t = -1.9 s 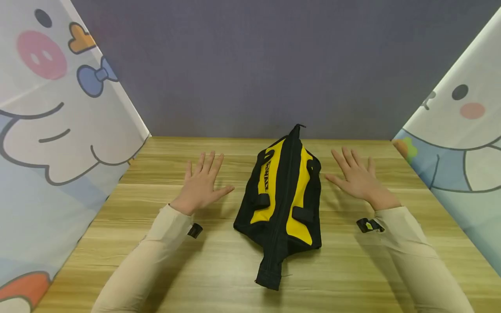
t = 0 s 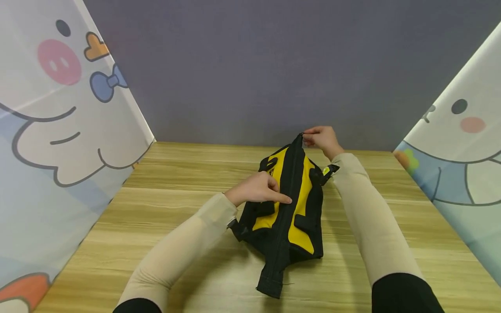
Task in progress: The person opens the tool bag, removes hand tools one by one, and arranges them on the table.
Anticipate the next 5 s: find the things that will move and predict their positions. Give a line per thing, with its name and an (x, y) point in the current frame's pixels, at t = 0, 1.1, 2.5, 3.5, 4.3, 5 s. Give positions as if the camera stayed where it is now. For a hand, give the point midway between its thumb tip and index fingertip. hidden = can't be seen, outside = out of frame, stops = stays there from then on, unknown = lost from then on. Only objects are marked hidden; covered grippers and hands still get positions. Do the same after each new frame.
right hand: (306, 133) (302, 139) (298, 160) stops

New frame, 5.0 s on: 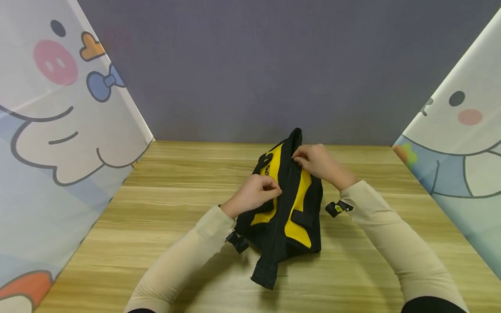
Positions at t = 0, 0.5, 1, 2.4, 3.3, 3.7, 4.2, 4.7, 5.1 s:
left hand: (281, 196) (281, 196) (280, 193) (273, 188) (273, 213) (257, 209) (241, 207) (234, 213) (232, 219)
right hand: (296, 160) (296, 168) (293, 183) (266, 248) (286, 203) (312, 207) (334, 216) (339, 233) (328, 244)

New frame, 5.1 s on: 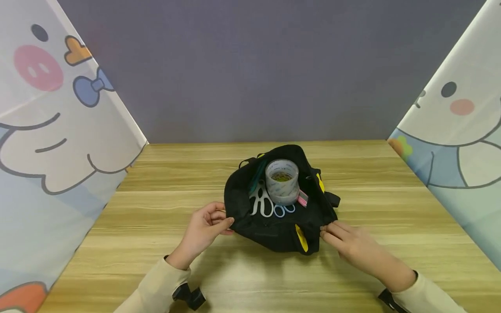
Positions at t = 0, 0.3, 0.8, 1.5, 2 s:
right hand: (329, 240) (327, 246) (322, 251) (309, 220) (291, 169)

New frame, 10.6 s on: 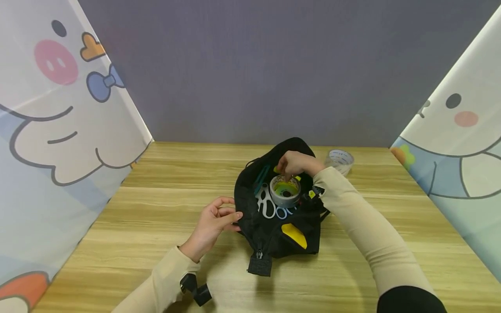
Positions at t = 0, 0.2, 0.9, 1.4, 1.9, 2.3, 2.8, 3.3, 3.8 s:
white tape roll with red-printed core: (285, 190) (285, 190) (283, 189) (276, 189) (273, 186) (278, 174) (295, 155) (315, 140) (336, 128)
right hand: (282, 177) (283, 178) (287, 178) (280, 178) (278, 174) (287, 162) (309, 144) (333, 135) (357, 128)

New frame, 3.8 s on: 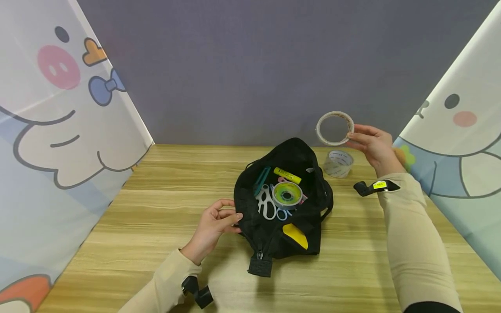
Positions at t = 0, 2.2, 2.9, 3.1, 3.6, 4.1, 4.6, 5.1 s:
white tape roll with red-printed core: (335, 129) (365, 170) stops
white tape roll with yellow core: (287, 194) (287, 194) (287, 194) (287, 194) (287, 194) (288, 195) (280, 200) (271, 189)
right hand: (356, 128) (382, 163) (316, 142) (290, 156) (274, 181) (281, 188) (281, 188) (276, 178)

